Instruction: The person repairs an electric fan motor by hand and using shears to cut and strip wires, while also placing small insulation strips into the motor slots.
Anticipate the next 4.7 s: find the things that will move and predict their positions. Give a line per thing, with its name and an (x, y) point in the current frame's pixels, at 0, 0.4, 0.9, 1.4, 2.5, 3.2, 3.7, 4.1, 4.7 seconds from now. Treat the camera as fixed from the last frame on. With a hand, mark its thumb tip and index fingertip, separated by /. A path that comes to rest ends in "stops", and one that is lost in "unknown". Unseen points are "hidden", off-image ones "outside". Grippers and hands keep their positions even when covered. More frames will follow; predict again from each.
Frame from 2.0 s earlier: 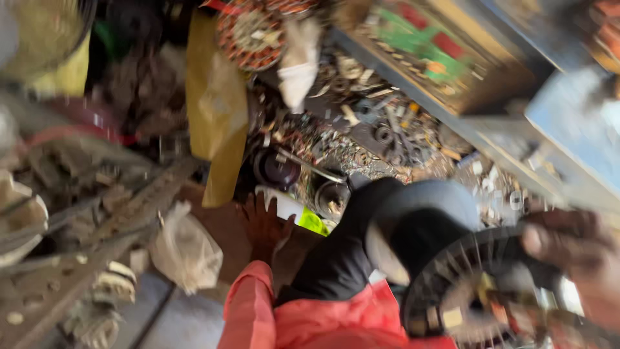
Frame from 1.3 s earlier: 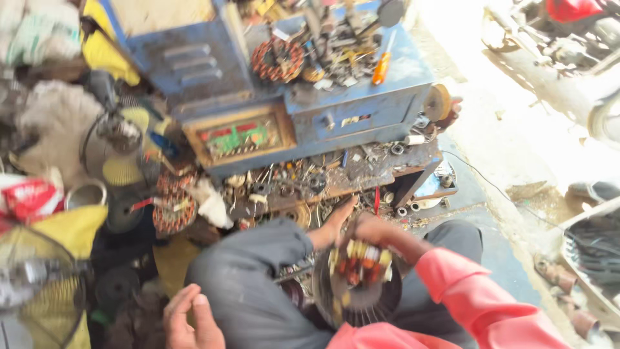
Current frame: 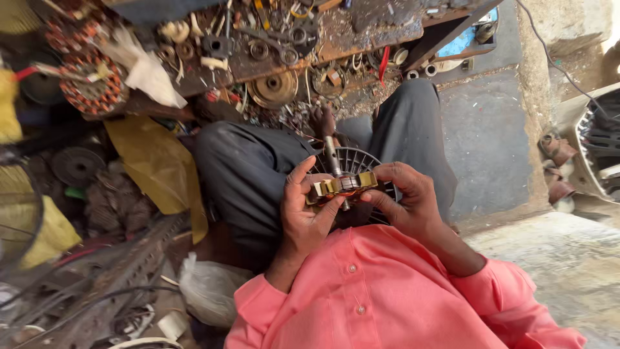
copper-wound motor stator with steel shaft: (342, 187) (340, 185) (341, 183) (347, 186) (331, 187) (333, 193) (328, 196) stops
left hand: (342, 197)/(312, 158) (344, 197)/(322, 163) (333, 187)/(329, 181) (337, 188)/(331, 185) (338, 148)/(335, 145) (325, 174)/(329, 166) (337, 169)/(336, 163) (329, 170)/(320, 167) (312, 169)/(312, 161)
right hand: (364, 196)/(370, 179) (367, 193)/(370, 177) (354, 188)/(358, 175) (360, 181)/(354, 171) (350, 164)/(358, 161) (367, 210)/(369, 203) (360, 180)/(354, 174) (353, 136)/(349, 129) (335, 136)/(331, 135)

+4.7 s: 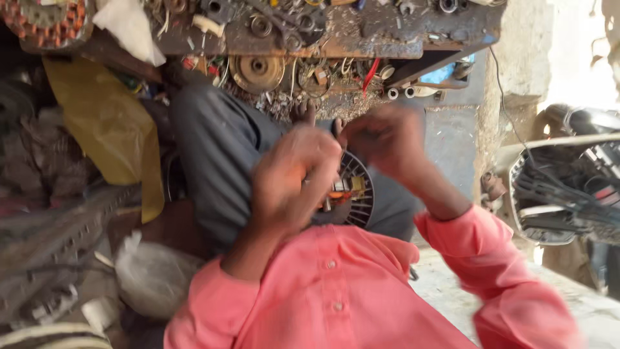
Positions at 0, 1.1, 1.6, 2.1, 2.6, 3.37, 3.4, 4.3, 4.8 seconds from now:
copper-wound motor stator with steel shaft: (341, 190) (365, 183) (340, 185) (349, 183) (336, 189) (344, 186) (361, 189) (326, 193) (327, 196)
left hand: (335, 161)/(332, 153) (362, 198)/(364, 199) (353, 211)/(363, 196) (352, 199)/(360, 200) (334, 151)/(333, 147) (353, 201)/(359, 184) (352, 203)/(362, 182) (341, 173)/(344, 166) (350, 159)/(336, 151)
right hand: (349, 135)/(346, 132) (362, 151)/(360, 146) (381, 173)/(380, 166) (376, 213)/(377, 205) (365, 230)/(370, 224) (380, 177)/(382, 171) (377, 162)/(379, 157) (357, 209)/(356, 204) (362, 150)/(366, 152)

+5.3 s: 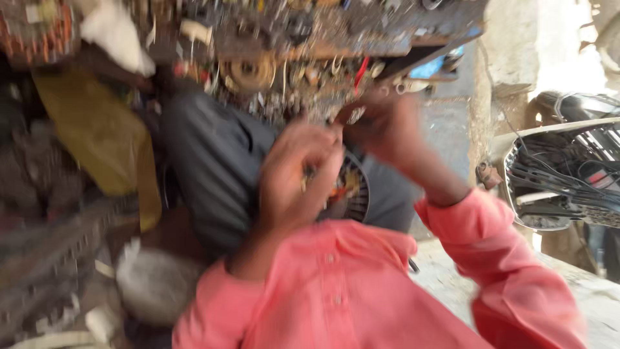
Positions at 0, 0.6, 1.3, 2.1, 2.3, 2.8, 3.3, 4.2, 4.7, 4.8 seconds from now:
copper-wound motor stator with steel shaft: (334, 186) (337, 191) (322, 200) (322, 196) (335, 194) (320, 198) (339, 192) (345, 191) (341, 194) (332, 197)
thin copper wire strand: hidden hidden hidden hidden (366, 167) (362, 151) (357, 137) (378, 165) hidden hidden
left hand: (335, 155)/(329, 155) (331, 153)/(331, 151) (341, 165)/(333, 159) (304, 159)/(303, 157) (338, 210)/(338, 204) (313, 182)/(317, 176) (336, 213)/(332, 202) (344, 184)/(345, 176) (343, 196)/(338, 191) (345, 159)/(332, 155)
right hand: (343, 133)/(341, 128) (349, 133)/(346, 128) (352, 164)/(351, 150) (366, 254)/(366, 246) (377, 234)/(376, 225) (341, 227)/(336, 220) (345, 170)/(347, 163) (393, 166)/(404, 155) (344, 132)/(350, 128) (351, 128)/(354, 126)

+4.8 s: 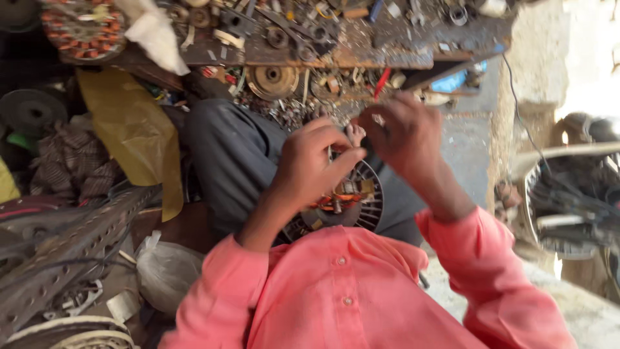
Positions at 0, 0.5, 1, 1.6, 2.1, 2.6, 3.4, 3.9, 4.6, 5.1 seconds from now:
copper-wound motor stator with steel shaft: (339, 194) (350, 188) (344, 185) (341, 180) (332, 189) (320, 193) (335, 193) (325, 188) (330, 192) (313, 196)
left hand: (353, 157)/(340, 154) (349, 204)/(345, 197) (344, 206)/(337, 200) (343, 196)/(342, 188) (324, 155)/(324, 152) (334, 169)/(334, 164) (329, 168)/(336, 163) (334, 172)/(335, 167) (324, 165)/(326, 159) (329, 172)/(328, 168)
right hand: (360, 127)/(363, 125) (345, 167)/(342, 158) (385, 197)/(385, 187) (387, 210)/(382, 203) (363, 238)/(368, 237) (358, 198)/(354, 191) (369, 221)/(372, 216) (349, 211)/(342, 206) (369, 234)/(361, 227) (346, 200)/(352, 194)

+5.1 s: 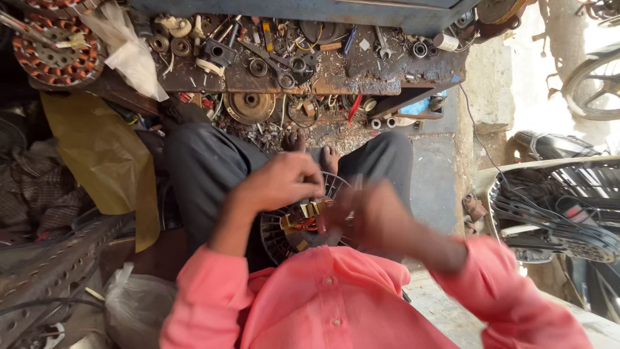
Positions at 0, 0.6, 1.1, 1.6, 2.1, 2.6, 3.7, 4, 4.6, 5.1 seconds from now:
copper-wound motor stator with steel shaft: (308, 216) (332, 230) (320, 203) (325, 199) (316, 211) (307, 212) (357, 221) (362, 215) (337, 221) (350, 221)
thin copper wire strand: hidden hidden hidden hidden hidden hidden hidden (351, 152) (383, 118) (341, 140)
left hand: (323, 193)/(322, 188) (328, 172)/(322, 167) (323, 166)/(321, 165) (329, 160)/(326, 161) (318, 163)/(318, 163) (278, 145)/(281, 138) (349, 227)/(349, 219) (351, 223)/(353, 210) (350, 182)/(341, 178) (356, 214)/(354, 208)
right hand: (339, 220)/(345, 214) (338, 170)/(338, 148) (324, 167)/(330, 171) (335, 157)/(337, 153) (352, 185)/(347, 183) (343, 186)/(343, 183) (363, 217)/(343, 207) (374, 212)/(375, 201) (359, 169)/(363, 161) (344, 173)/(344, 166)

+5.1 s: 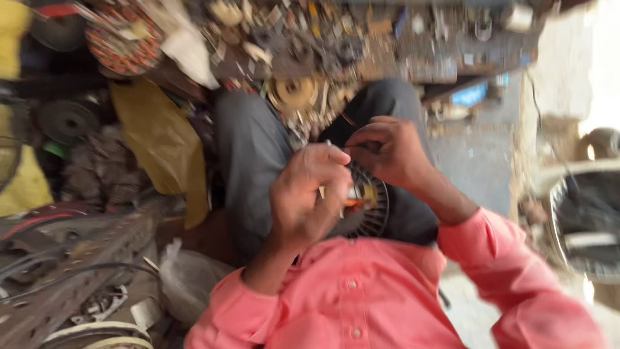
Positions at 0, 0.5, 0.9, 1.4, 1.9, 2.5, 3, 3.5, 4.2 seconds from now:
copper-wound motor stator with steel shaft: (349, 197) (345, 194) (344, 202) (344, 201) (343, 197) (342, 201) (337, 198) (336, 206) (321, 205)
thin copper wire strand: (347, 117) (355, 110) (370, 161) (360, 140) (351, 121) (351, 125) (351, 128) hidden hidden
left hand: (355, 190)/(352, 183) (341, 211)/(345, 203) (344, 222)/(341, 215) (345, 217)/(340, 217) (345, 212)/(340, 205) (343, 220)/(333, 219) (340, 216)/(336, 211) (334, 183)/(335, 178) (321, 177)/(322, 174)
right hand: (351, 152)/(351, 145) (395, 224)/(387, 214) (392, 221)/(390, 211) (373, 240)/(379, 233) (348, 160)/(349, 154) (355, 173)/(352, 164) (385, 198)/(391, 199) (370, 246)/(370, 242) (350, 224)/(353, 215)

